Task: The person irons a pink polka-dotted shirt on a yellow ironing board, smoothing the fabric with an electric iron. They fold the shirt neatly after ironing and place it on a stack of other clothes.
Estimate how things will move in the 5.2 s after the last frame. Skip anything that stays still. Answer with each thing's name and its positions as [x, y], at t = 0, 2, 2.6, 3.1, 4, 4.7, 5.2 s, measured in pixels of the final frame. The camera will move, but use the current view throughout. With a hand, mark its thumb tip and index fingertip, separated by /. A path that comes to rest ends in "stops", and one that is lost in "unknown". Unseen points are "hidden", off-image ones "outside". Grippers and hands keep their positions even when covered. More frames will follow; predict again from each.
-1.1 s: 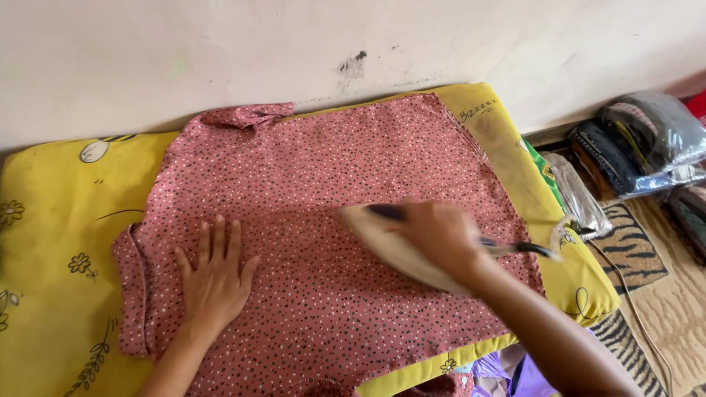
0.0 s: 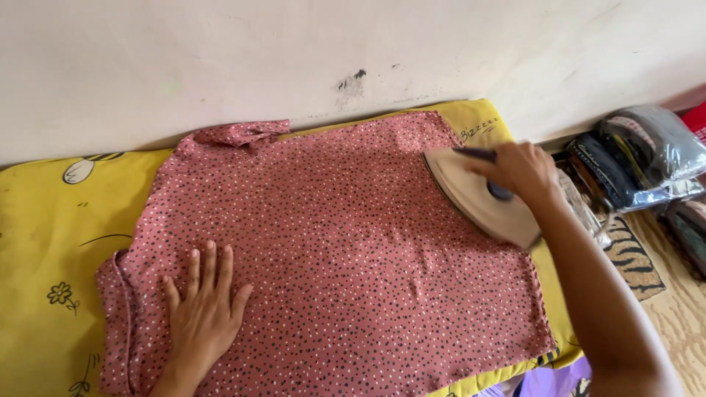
pink polka-dotted shirt: [320, 259] [359, 254] [333, 236] [330, 229] [345, 225] [353, 217] [355, 212]
cream and purple electric iron: [491, 196] [500, 162] stops
right hand: [465, 165]/[504, 170] [561, 338]/[550, 332] [504, 207]/[498, 205] [475, 196]/[472, 193] [476, 198]/[475, 192] [476, 199]/[472, 192] [494, 196]/[487, 194]

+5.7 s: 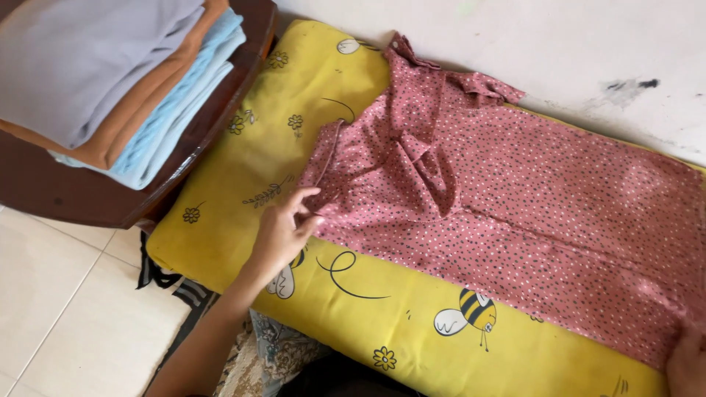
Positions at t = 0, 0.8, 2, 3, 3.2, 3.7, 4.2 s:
pink polka-dotted shirt: [507, 215] [471, 197] stops
cream and purple electric iron: outside outside [546, 288] [659, 337] [651, 340] [541, 293] [420, 261]
left hand: [321, 222]/[317, 192] [466, 277]/[489, 240] [452, 263]/[454, 219] [454, 262]/[457, 216] [453, 261]/[457, 216] [327, 225]/[314, 190] [315, 232]/[308, 220]

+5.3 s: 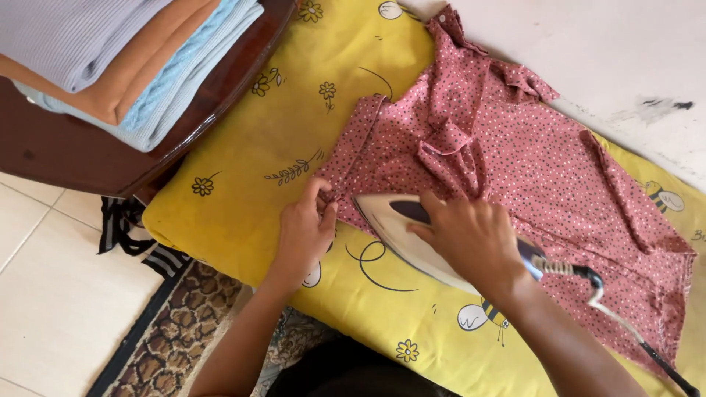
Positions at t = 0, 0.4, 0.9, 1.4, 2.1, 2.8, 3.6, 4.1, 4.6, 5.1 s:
pink polka-dotted shirt: [507, 190] [507, 190] [507, 190] [507, 190] [507, 190] [507, 190] [532, 194] [502, 189] [494, 200] [528, 202]
cream and purple electric iron: [436, 237] [422, 237] [418, 240] [441, 248] [574, 312] outside stops
left hand: [333, 208]/[330, 191] [331, 206]/[327, 181] [302, 198]/[295, 179] [344, 204]/[321, 177] [342, 203]/[318, 172] [329, 203]/[306, 161] [384, 188]/[389, 157] [385, 189]/[389, 144] [385, 183]/[390, 156] [378, 193]/[379, 192]
right hand: [407, 224]/[432, 208] [398, 231]/[415, 209] [392, 238]/[409, 219] [411, 242]/[439, 227] [556, 278]/[586, 283] outside [470, 41]/[472, 25] outside outside outside

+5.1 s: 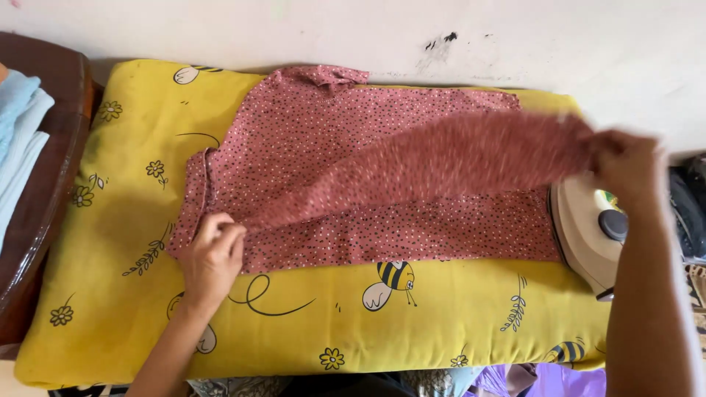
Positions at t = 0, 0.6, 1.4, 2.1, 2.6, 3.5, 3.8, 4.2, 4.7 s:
cream and purple electric iron: [601, 229] [601, 229] [601, 229] [560, 191] [358, 195] [275, 216] [298, 225] [372, 201] [551, 186]
left hand: [244, 233]/[241, 233] [232, 247]/[241, 246] [366, 227]/[372, 190] [302, 193]/[284, 181] [266, 216]/[260, 213] [237, 228]/[235, 207] [239, 226]/[239, 203] [358, 217]/[352, 179] [360, 215]/[352, 175]
right hand: [604, 154]/[584, 142] [559, 218]/[548, 203] [483, 202]/[507, 177] [572, 178]/[589, 152] [356, 180]/[387, 165] [309, 216]/[333, 193] [360, 224]/[388, 207] [416, 196]/[451, 187] [555, 166]/[599, 183]

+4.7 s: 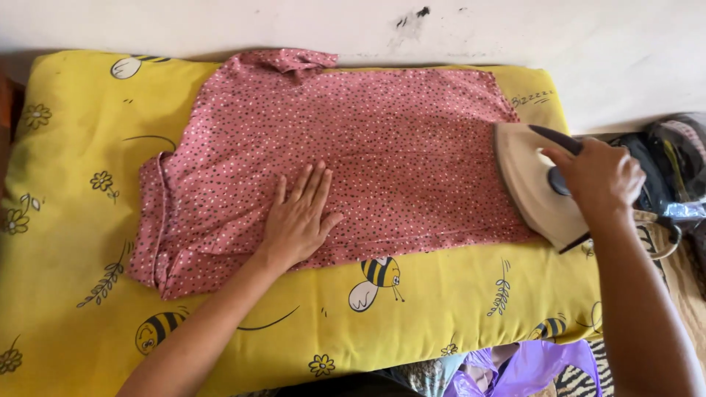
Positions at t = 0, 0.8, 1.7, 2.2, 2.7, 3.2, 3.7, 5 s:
pink polka-dotted shirt: [336, 171] [336, 171] [351, 167] [362, 222] [348, 222] [359, 224] [364, 263] [341, 262]
cream and purple electric iron: [549, 185] [566, 150] stops
left hand: [342, 213]/[329, 171] [213, 289]/[252, 251] [164, 281]/[223, 239] [185, 357]/[224, 306] [213, 157]/[205, 142] [261, 145]/[252, 135] [250, 273]/[222, 272] [184, 211]/[197, 201]
right hand: [537, 146]/[580, 161] [546, 179]/[559, 196] [527, 165]/[532, 180] [549, 214]/[561, 224] [470, 158]/[461, 143] [519, 147]/[514, 145] [548, 217]/[538, 213] [266, 245]/[270, 244]

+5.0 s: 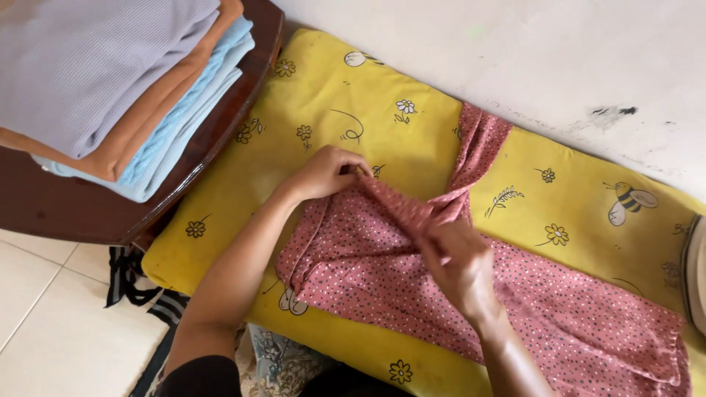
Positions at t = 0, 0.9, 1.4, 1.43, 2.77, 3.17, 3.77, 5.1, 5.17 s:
pink polka-dotted shirt: [463, 287] [458, 290] [460, 289] [462, 289] [459, 280] [466, 292] [484, 301] [462, 310] [467, 314]
left hand: [357, 181]/[372, 179] [345, 178]/[353, 178] [347, 182]/[357, 178] [347, 179]/[356, 174] [360, 184]/[366, 175] [357, 187]/[369, 178] [357, 185]/[369, 172] [485, 306]/[477, 295] [499, 299]/[494, 278]
right hand: [417, 239]/[422, 240] [697, 335]/[696, 328] [666, 281]/[685, 269] [653, 264]/[668, 251] [530, 169]/[528, 163] unknown

